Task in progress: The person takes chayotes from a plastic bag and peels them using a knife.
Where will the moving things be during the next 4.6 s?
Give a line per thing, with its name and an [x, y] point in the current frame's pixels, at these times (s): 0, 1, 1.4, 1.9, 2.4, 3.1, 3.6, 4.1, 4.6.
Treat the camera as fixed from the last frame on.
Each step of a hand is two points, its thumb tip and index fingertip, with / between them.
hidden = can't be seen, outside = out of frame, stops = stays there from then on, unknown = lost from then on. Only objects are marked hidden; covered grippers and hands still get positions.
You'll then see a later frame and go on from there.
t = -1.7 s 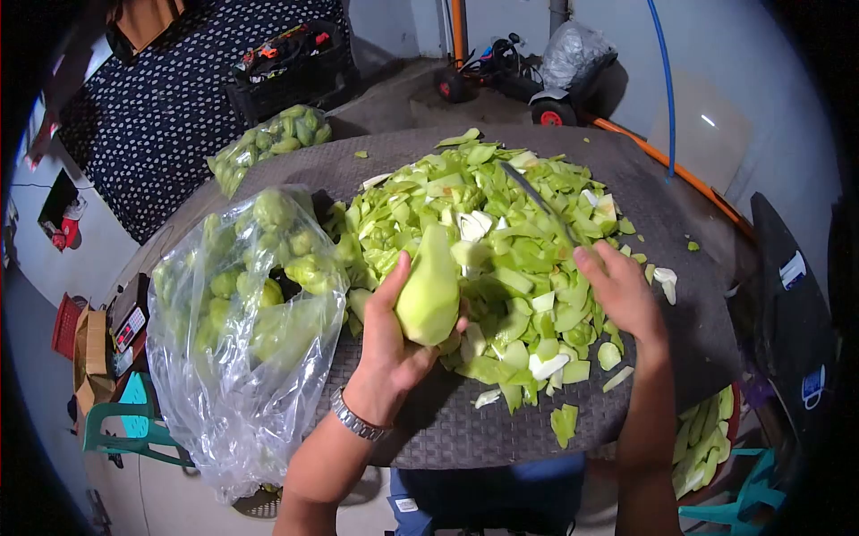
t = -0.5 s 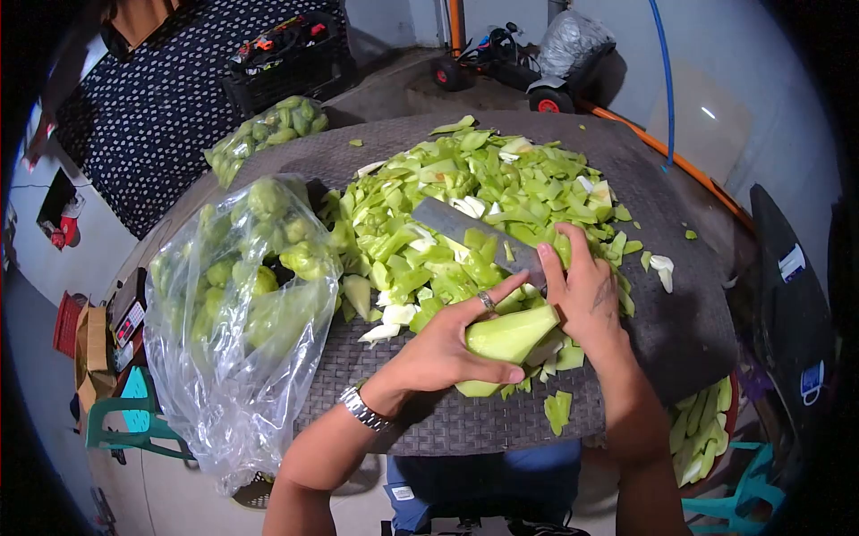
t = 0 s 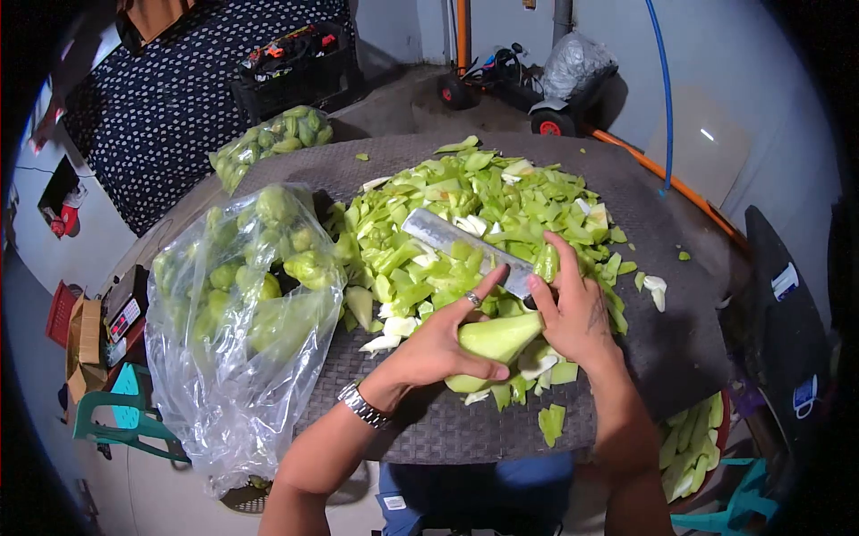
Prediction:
kitchen knife with dark handle: [489, 257] [540, 248] [477, 343] [489, 361] [478, 384] [476, 400] [490, 423] [490, 419] [486, 416]
peeled chayote, cut to a half: [494, 346] [421, 303] [447, 328] [462, 342] [460, 354] [452, 383] [473, 417] [476, 412] [475, 408]
left hand: [502, 380]/[503, 271] [402, 254]/[430, 267] [426, 284]/[459, 288] [432, 298]/[460, 288] [420, 312]/[447, 287] [370, 351]/[380, 313] [440, 437]/[465, 390] [447, 436]/[472, 383] [454, 433]/[479, 378]
right hand: [537, 278]/[553, 234] [547, 270]/[537, 301] [504, 382]/[491, 367] [517, 407]/[496, 368] [495, 425]/[497, 374] [498, 442]/[510, 397] [501, 437]/[521, 415] [502, 433]/[529, 408] [500, 430]/[526, 404]

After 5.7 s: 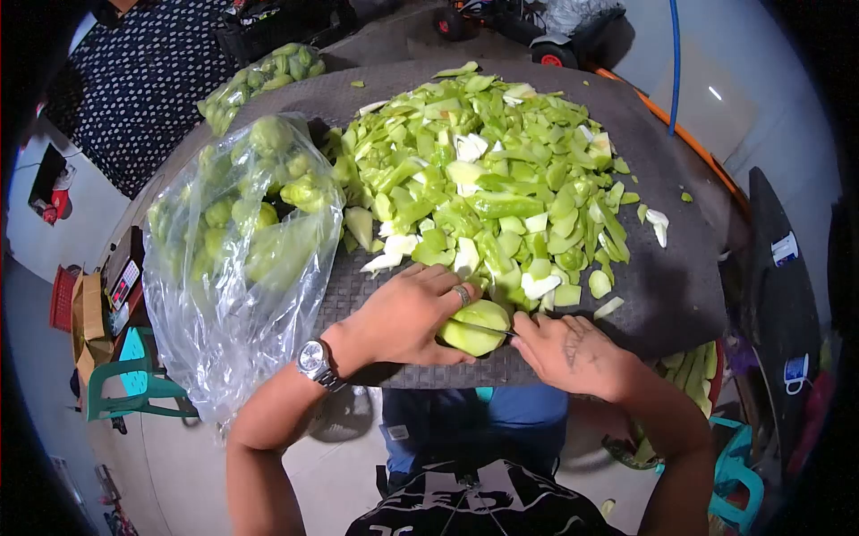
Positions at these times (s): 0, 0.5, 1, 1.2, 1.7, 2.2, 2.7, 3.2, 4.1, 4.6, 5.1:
kitchen knife with dark handle: [491, 330] [499, 326] [476, 321] [489, 323] [498, 309] [548, 298] [458, 357] [477, 326] [493, 369] [500, 388] [496, 382]
peeled chayote, cut to a half: [472, 326] [476, 319] [446, 337] [447, 334] [438, 345] [461, 331] [465, 334] [455, 362] [436, 287] [439, 299] [445, 316]
left hand: [467, 360]/[472, 294] [487, 317]/[474, 274] [460, 342]/[401, 301] [466, 340]/[394, 301] [460, 336]/[448, 312] [453, 308]/[461, 290] [404, 312]/[457, 294] [388, 357]/[442, 311] [381, 262]/[440, 243] [369, 264]/[440, 257] [366, 293]/[446, 279]
right hand: [520, 351]/[527, 327] [519, 346]/[523, 331] [510, 348]/[513, 326] [498, 344]/[521, 353] [489, 344]/[481, 346] [540, 363]/[553, 329] [484, 394]/[524, 317] [491, 362]/[516, 328] [522, 368]/[525, 375] [523, 425]/[540, 412] [516, 421]/[538, 401]

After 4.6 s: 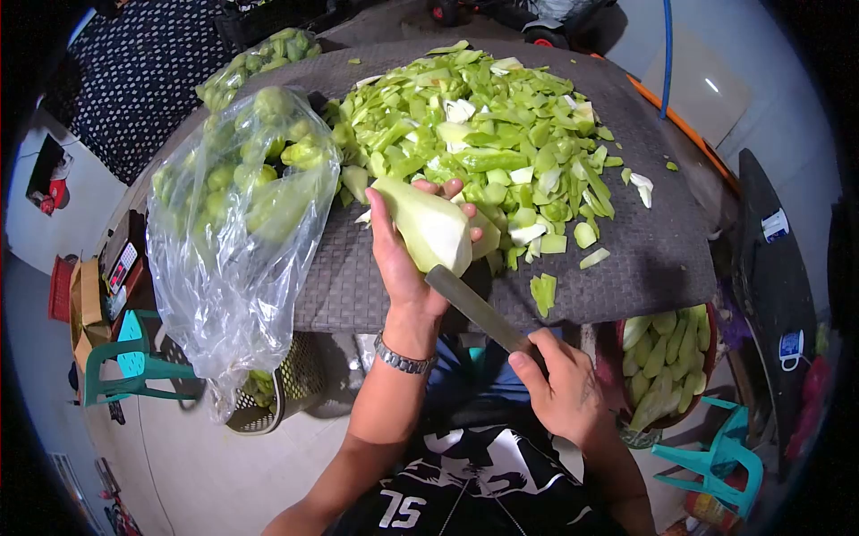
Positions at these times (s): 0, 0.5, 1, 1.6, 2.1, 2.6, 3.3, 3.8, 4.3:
kitchen knife with dark handle: [490, 322] [486, 318] [485, 311] [481, 324] [513, 296] [506, 301] stops
peeled chayote, cut to a half: [428, 228] [433, 240] [430, 261] [414, 251] [425, 230] [438, 240] [464, 255] [462, 257] [470, 251]
left hand: [364, 195]/[429, 190] [361, 218]/[434, 206] [357, 254]/[426, 224] [431, 254]/[398, 220] [375, 209]/[427, 184] [402, 214]/[449, 197] [425, 229]/[478, 212] [436, 235]/[466, 218] [438, 231]/[470, 212]
right hand: [513, 357]/[530, 350] [507, 355]/[529, 339] [503, 345]/[525, 328] [492, 358]/[502, 355] [519, 343]/[527, 290] [519, 347]/[524, 295] [508, 341]/[513, 295] [509, 337]/[507, 293] [515, 336]/[514, 290]

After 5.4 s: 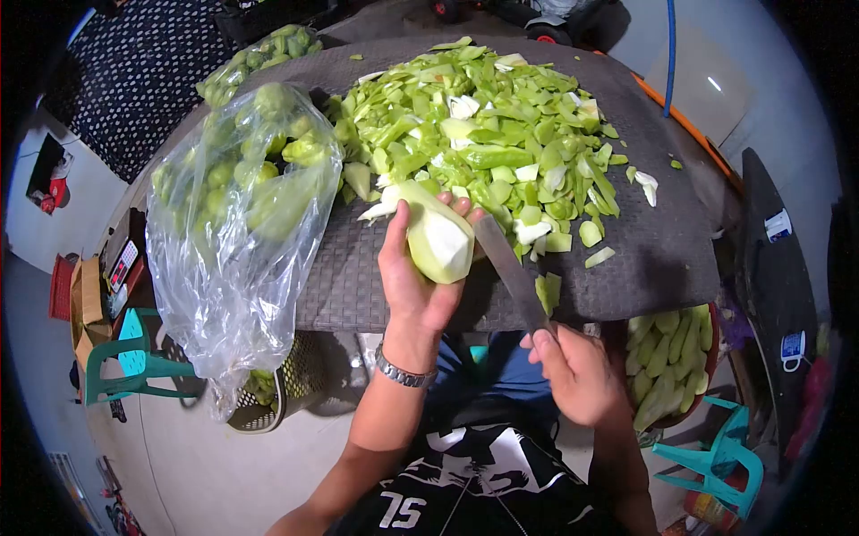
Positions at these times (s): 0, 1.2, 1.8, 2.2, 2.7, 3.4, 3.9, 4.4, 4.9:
kitchen knife with dark handle: [521, 288] [481, 294] [540, 197] [495, 294] [496, 299] [512, 276] [557, 254] [745, 317] [698, 310]
peeled chayote, cut to a half: [435, 234] [454, 257] [452, 213] [432, 212] [436, 222] [457, 250] [511, 277] [721, 320] hidden
peeled chayote half: [427, 226] [427, 226] [427, 226] [427, 226] [427, 226] [427, 226] [427, 226] [482, 234] [455, 230]
left hand: [397, 204]/[444, 197] [375, 251]/[459, 218] [458, 209]/[464, 184] [379, 193]/[433, 177] [376, 205]/[441, 183] [414, 226]/[461, 210] [496, 240]/[520, 248] [478, 265]/[476, 208] [473, 261]/[431, 213]
right hand: [537, 341]/[533, 339] [496, 330]/[527, 315] [555, 205]/[539, 252] [513, 330]/[536, 328] [509, 338]/[542, 323] [542, 274]/[499, 330] [523, 296]/[520, 288] [710, 331]/[722, 333] [702, 348]/[711, 354]

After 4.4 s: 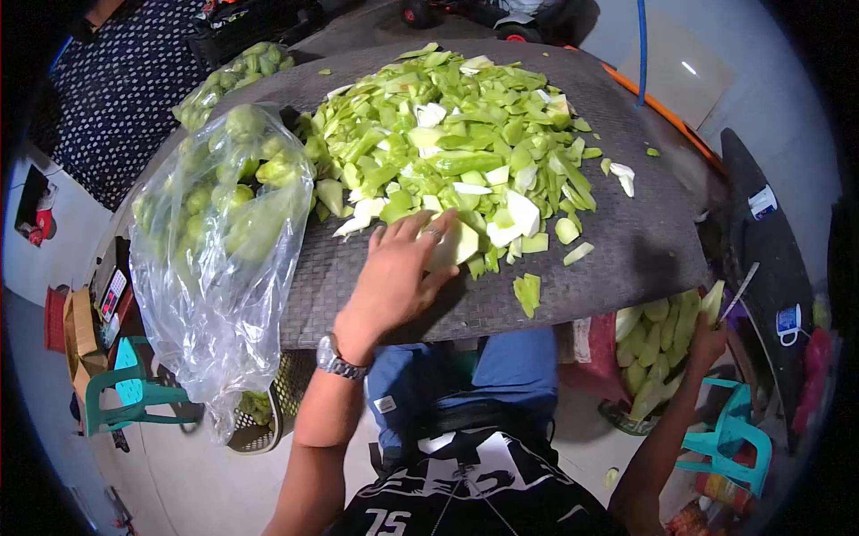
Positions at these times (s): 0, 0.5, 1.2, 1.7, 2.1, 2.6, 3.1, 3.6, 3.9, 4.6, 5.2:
kitchen knife with dark handle: [735, 297] [684, 296] [439, 284] [437, 302] [425, 302] [486, 106] [549, 211] [461, 106] [490, 87] [405, 268] [356, 264]
peeled chayote half: [451, 243] [425, 242] [453, 258] [463, 284] [447, 313] [438, 309] [468, 281] [416, 291] [404, 293] [380, 318] [334, 319]
pile of green chayote peels: [450, 145] [450, 145] [450, 145] [450, 145] [450, 145] [450, 145] [450, 145] [450, 145] [450, 145] [450, 145] [432, 131]
left hand: [452, 272]/[446, 216] [448, 269]/[402, 225] [456, 290]/[446, 252] [476, 318]/[459, 280] [476, 340]/[461, 319] [417, 267]/[443, 272] [432, 271]/[468, 263] [416, 304]/[434, 259] [395, 301]/[422, 251] [352, 274]/[408, 280] [299, 280]/[355, 279]
right hand: [701, 315]/[714, 316] [694, 332]/[704, 338] [449, 321]/[476, 218] [457, 326]/[478, 250] [460, 319]/[475, 262] [512, 112]/[518, 124] [564, 194]/[536, 223] [477, 127]/[492, 114] [490, 113]/[512, 111] [550, 315]/[583, 221] [454, 179]/[469, 169]

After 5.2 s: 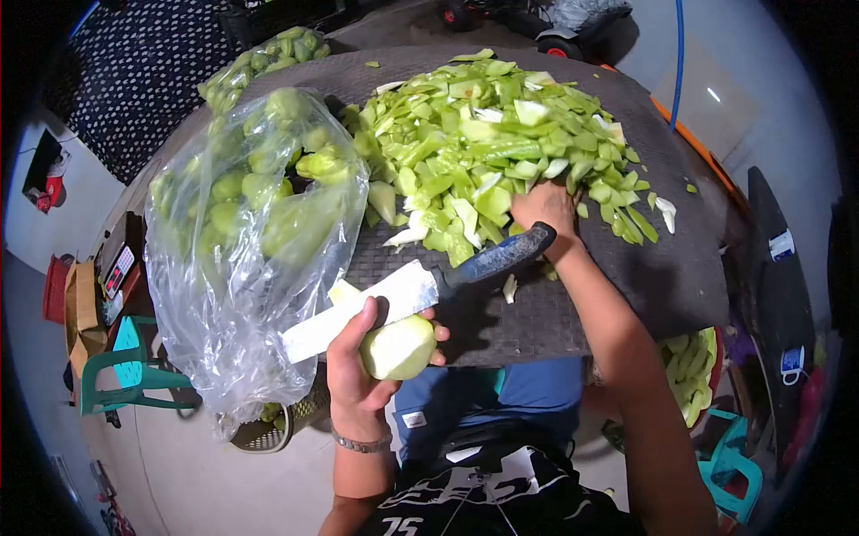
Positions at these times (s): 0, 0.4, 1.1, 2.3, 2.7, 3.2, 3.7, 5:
kitchen knife with dark handle: [423, 285] [423, 287] [402, 283] [398, 284] [418, 278] [455, 276] [555, 205] [505, 356]
peeled chayote half: [392, 342] [398, 339] [373, 347] [367, 347] [389, 339] [435, 319] [481, 314] [502, 340]
pile of green chayote peels: [497, 145] [483, 143] [495, 143] [509, 126] [488, 124] [499, 134] stops
left hand: [356, 298]/[420, 301] [363, 297]/[414, 295] [332, 309]/[372, 299] [319, 317]/[360, 299] [367, 311]/[378, 286] [429, 277]/[453, 273] [436, 264]/[506, 274] [429, 317]/[514, 303]
right hand: [513, 198]/[526, 188] [499, 124]/[522, 108] [472, 300]/[530, 233] [608, 268]/[656, 220] [558, 154]/[587, 122] [583, 149]/[588, 121] [571, 287]/[572, 285] [524, 387]/[544, 370]

